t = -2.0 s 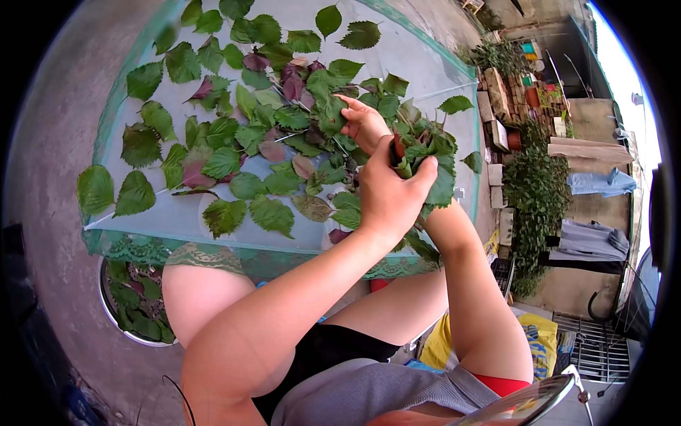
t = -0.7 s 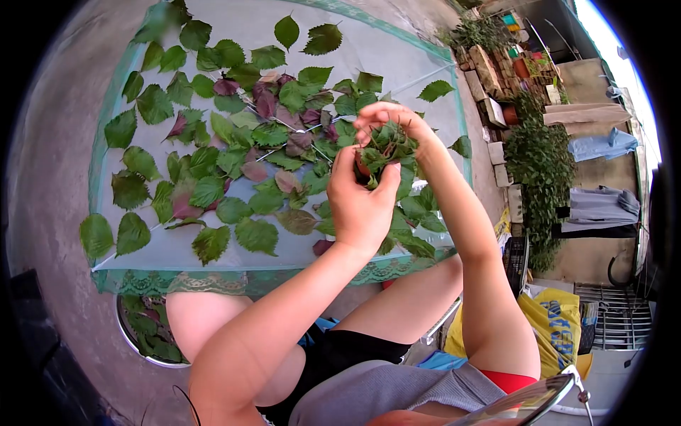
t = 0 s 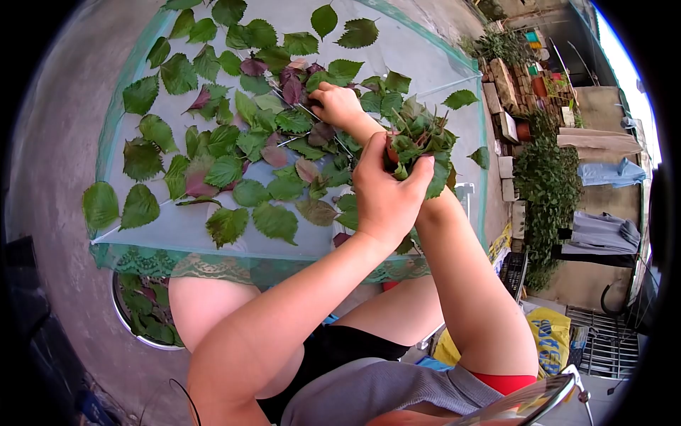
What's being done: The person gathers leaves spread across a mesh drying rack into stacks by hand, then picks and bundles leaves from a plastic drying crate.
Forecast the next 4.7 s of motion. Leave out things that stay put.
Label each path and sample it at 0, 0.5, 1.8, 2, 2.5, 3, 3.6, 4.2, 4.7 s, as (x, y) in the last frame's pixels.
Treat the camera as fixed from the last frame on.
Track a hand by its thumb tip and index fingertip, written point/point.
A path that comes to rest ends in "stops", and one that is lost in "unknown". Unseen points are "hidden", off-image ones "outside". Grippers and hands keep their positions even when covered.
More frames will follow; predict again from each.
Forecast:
green leaf with purple underside: (344, 70) (344, 70) (344, 70) (344, 70) (344, 70) (344, 70) (344, 70) (331, 73) (308, 80)
right hand: (314, 109)/(313, 98) (338, 89)/(338, 92) (347, 91)/(346, 92) (336, 99)/(337, 91) (326, 119)/(341, 111) (354, 92)/(366, 81) (328, 112)/(344, 113) (354, 94)/(355, 90) (342, 127)/(339, 114)

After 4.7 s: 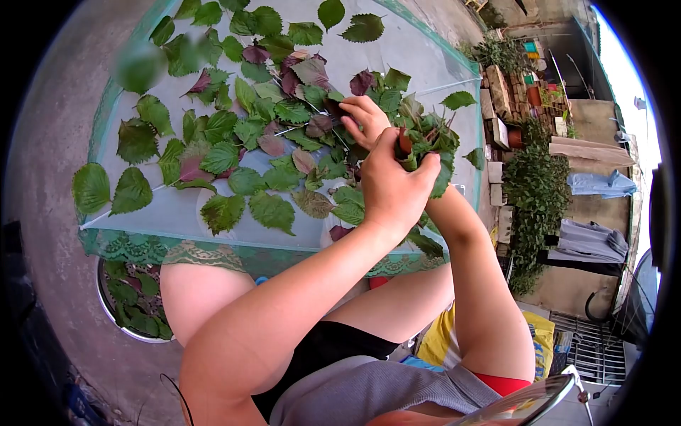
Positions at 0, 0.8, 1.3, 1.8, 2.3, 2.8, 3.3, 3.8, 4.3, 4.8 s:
stack of green leaves: (428, 147) (427, 148) (427, 148) (428, 147) (432, 142) (427, 138) (429, 142) (431, 139) (428, 134) (418, 126)
green leaf with purple underside: (311, 72) (311, 72) (311, 72) (311, 72) (311, 72) (303, 69) (335, 69) (339, 73) (341, 75) hidden
left hand: (428, 156)/(416, 144) (431, 154)/(412, 150) (428, 156)/(413, 148) (432, 157)/(414, 154) (436, 153)/(413, 151) (431, 147)/(409, 144) (434, 153)/(412, 152) (430, 152)/(417, 142) (429, 146)/(414, 137) (426, 134)/(391, 105)
right hand: (342, 121)/(339, 107) (354, 123)/(345, 118) (352, 114)/(353, 109) (359, 103)/(359, 93) (336, 85)/(337, 75) (292, 95)/(291, 79) (336, 82)/(338, 63) (352, 85)/(350, 72) (349, 78)/(342, 73) (419, 97)/(409, 83)

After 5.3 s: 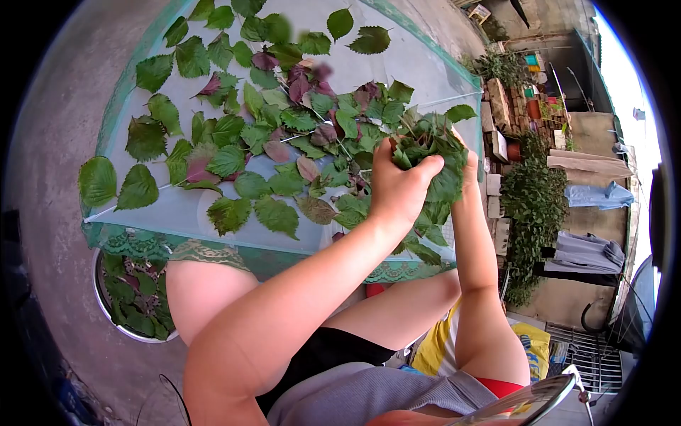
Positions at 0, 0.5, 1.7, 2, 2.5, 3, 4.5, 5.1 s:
green perilla leaf: hidden hidden hidden hidden (333, 89) (340, 82) (348, 76) (347, 80)
left hand: (440, 159)/(425, 140) (436, 149)/(420, 137) stops
right hand: (460, 146)/(436, 116) (327, 108)/(334, 92) (332, 83)/(336, 77) (321, 88)/(337, 83) (346, 80)/(344, 86) (356, 80)/(351, 84) (337, 104)/(333, 95) (339, 97)/(347, 98)

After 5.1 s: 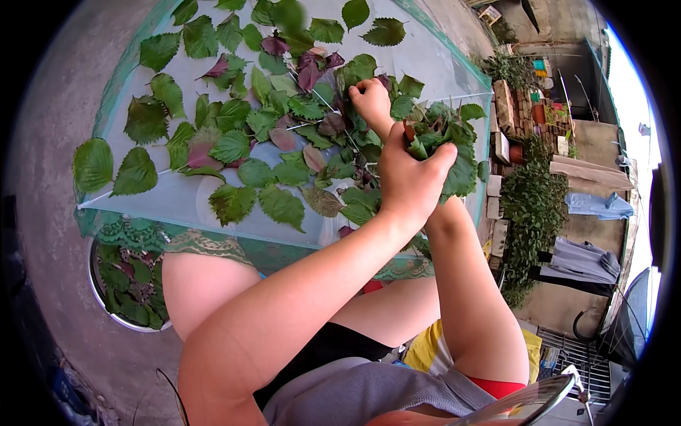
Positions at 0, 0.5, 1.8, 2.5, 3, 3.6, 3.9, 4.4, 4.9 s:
stack of green leaves: (444, 143) (443, 137) (437, 183) (460, 187) (445, 169) (395, 144) (386, 142) (396, 132) (394, 132)
green perilla leaf: (359, 70) (368, 78) (502, 210) hidden hidden hidden hidden hidden hidden
left hand: (448, 145)/(433, 136) (448, 140)/(432, 131) (445, 181)/(429, 154) (444, 176)/(426, 149) (402, 135)/(396, 141) (403, 134)/(394, 133) (397, 129)/(386, 119) (410, 132)/(388, 105) (407, 129)/(388, 98)
right hand: (349, 87)/(358, 88) (373, 87)/(373, 81) (504, 218)/(507, 196) (475, 219)/(495, 202) (456, 240)/(476, 228) (411, 269)/(418, 260) (436, 221)/(439, 214) (410, 180)/(401, 151) (435, 169)/(433, 164)

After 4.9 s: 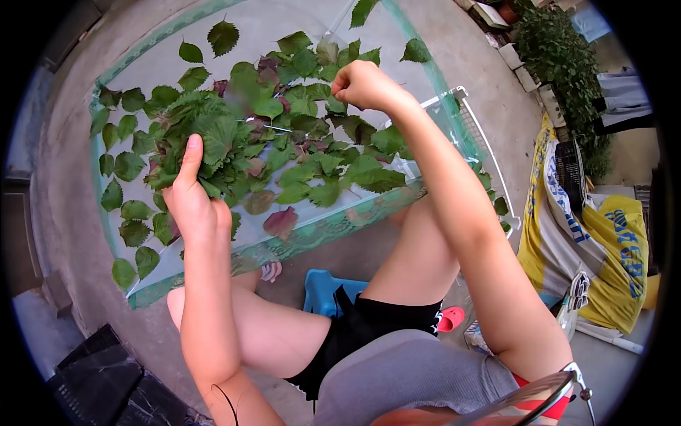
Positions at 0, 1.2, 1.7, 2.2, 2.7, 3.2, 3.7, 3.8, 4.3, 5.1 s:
stack of green leaves: (202, 141) (222, 141) (218, 142) (228, 139) (221, 144) stops
broad green perilla leaf: (336, 103) (426, 81) stops
dark green perilla leaf: hidden hidden hidden hidden (336, 112) (343, 103) (335, 99) (341, 100) (348, 87) (340, 82)
left hand: (195, 137)/(183, 126) (209, 138)/(200, 129) (206, 134)/(198, 127) (219, 131)/(209, 121) (210, 134)/(201, 125) (212, 134)/(211, 123) (212, 133)/(211, 123) (215, 134)/(206, 122) stops
right hand: (342, 96)/(340, 93) (430, 74)/(430, 68) (434, 66)/(444, 59) (341, 120)/(337, 113) (346, 115)/(343, 107) (354, 97)/(348, 92) (353, 89)/(344, 88) (354, 90)/(346, 88) (345, 86)/(342, 76) (337, 99)/(328, 74)

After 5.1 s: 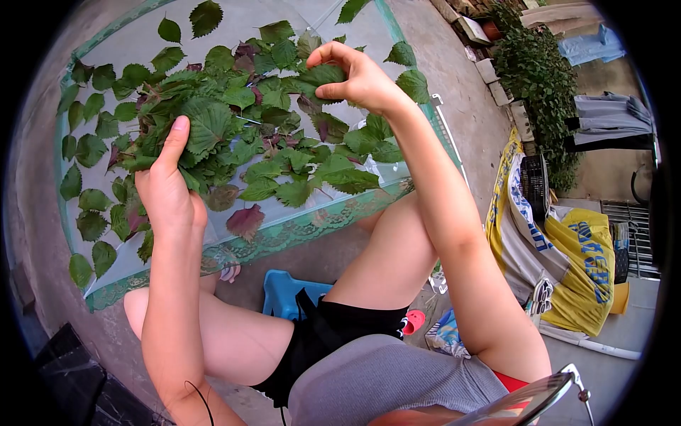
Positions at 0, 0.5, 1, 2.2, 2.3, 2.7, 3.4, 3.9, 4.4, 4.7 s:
stack of green leaves: (191, 128) (193, 128) (199, 127) (215, 117) (199, 120) (189, 121) (188, 119) (189, 119) (241, 133) (240, 127)
dark green perilla leaf: (322, 76) (333, 82) (340, 74) (241, 103) hidden hidden hidden hidden hidden hidden
large veined green leaf: hidden hidden hidden hidden hidden hidden (320, 85) (303, 96) (255, 106) (253, 109)
left hand: (185, 118)/(174, 105) (184, 120)/(172, 110) (193, 117)/(182, 104) (210, 114)/(200, 103) (188, 110)/(181, 101) (172, 107)/(171, 103) (174, 106)/(166, 98) (179, 108)/(174, 101) (228, 110)/(242, 96) (236, 110)/(227, 97)
right hand: (317, 93)/(311, 65) (334, 85)/(326, 66) (344, 73)/(337, 65) (275, 115)/(272, 86) (307, 92)/(305, 71) (342, 123)/(342, 118) (342, 81)/(337, 75) (342, 105)/(341, 96) (302, 124)/(292, 124) (313, 98)/(306, 78)

